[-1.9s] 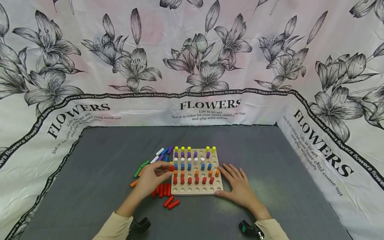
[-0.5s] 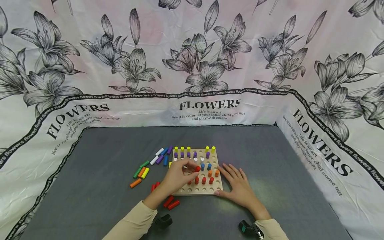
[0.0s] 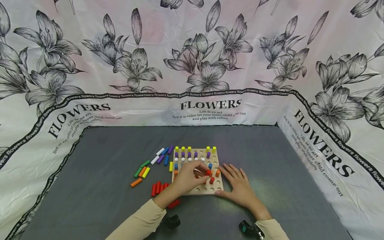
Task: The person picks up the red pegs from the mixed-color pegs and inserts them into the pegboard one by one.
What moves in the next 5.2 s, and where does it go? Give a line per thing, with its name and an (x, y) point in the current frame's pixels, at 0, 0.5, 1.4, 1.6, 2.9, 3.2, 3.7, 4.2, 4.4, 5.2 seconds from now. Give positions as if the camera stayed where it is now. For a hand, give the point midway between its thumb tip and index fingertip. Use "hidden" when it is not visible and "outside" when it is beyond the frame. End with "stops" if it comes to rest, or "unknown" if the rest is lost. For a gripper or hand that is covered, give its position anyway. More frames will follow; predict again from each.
red peg: (208, 173) (215, 172) (221, 176) (222, 176) (222, 178) (221, 178) stops
left hand: (212, 173) (219, 173) (226, 175) stops

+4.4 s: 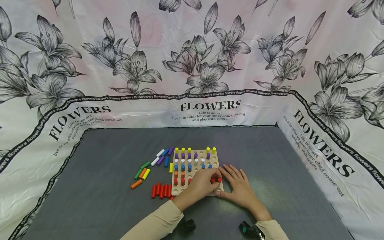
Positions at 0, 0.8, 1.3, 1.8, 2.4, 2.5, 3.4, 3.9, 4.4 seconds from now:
left hand: (223, 179) (224, 178) (212, 174) (177, 174) (161, 184) (161, 185) (161, 188) stops

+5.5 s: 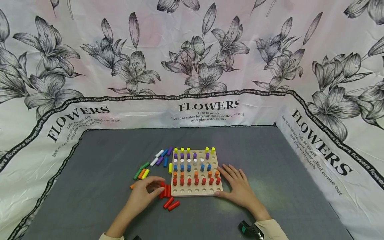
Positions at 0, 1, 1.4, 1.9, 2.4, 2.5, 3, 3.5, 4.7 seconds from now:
red peg: (163, 184) (172, 186) (174, 186) (175, 187) stops
left hand: (168, 184) (178, 186) (179, 187) (180, 187) (180, 187) (180, 188) (180, 189) (179, 187) (163, 185)

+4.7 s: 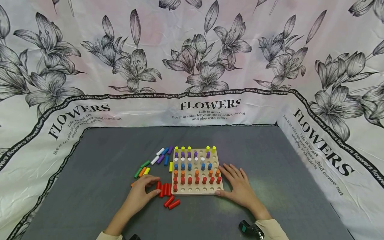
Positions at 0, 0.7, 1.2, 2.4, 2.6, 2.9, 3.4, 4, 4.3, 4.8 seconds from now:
red peg: (159, 185) (157, 184) (157, 182) (165, 179) (166, 179) (169, 178) (174, 179) (181, 180) stops
left hand: (164, 184) (162, 184) (163, 181) (171, 179) (172, 178) (174, 178) (179, 179) (186, 181) stops

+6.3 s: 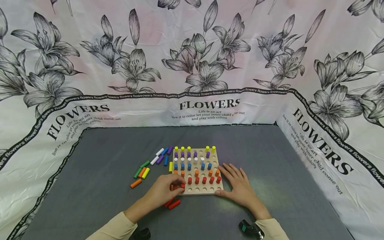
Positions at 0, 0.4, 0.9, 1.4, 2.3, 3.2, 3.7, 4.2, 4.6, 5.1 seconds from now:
left hand: (189, 186) (189, 187) (189, 186) (188, 186) (187, 188) (186, 185) (177, 181) (171, 183) (169, 186) (168, 188)

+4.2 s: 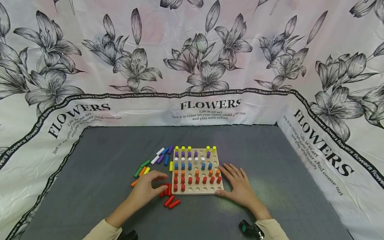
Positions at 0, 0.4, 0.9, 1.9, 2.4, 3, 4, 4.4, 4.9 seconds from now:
red peg: (162, 194) (162, 194) (162, 194) (162, 189) (163, 189) (163, 184) (168, 177) (172, 177) (176, 178)
left hand: (171, 182) (170, 186) (169, 187) (168, 189) (168, 189) (168, 184) (173, 178) (177, 178) (182, 178)

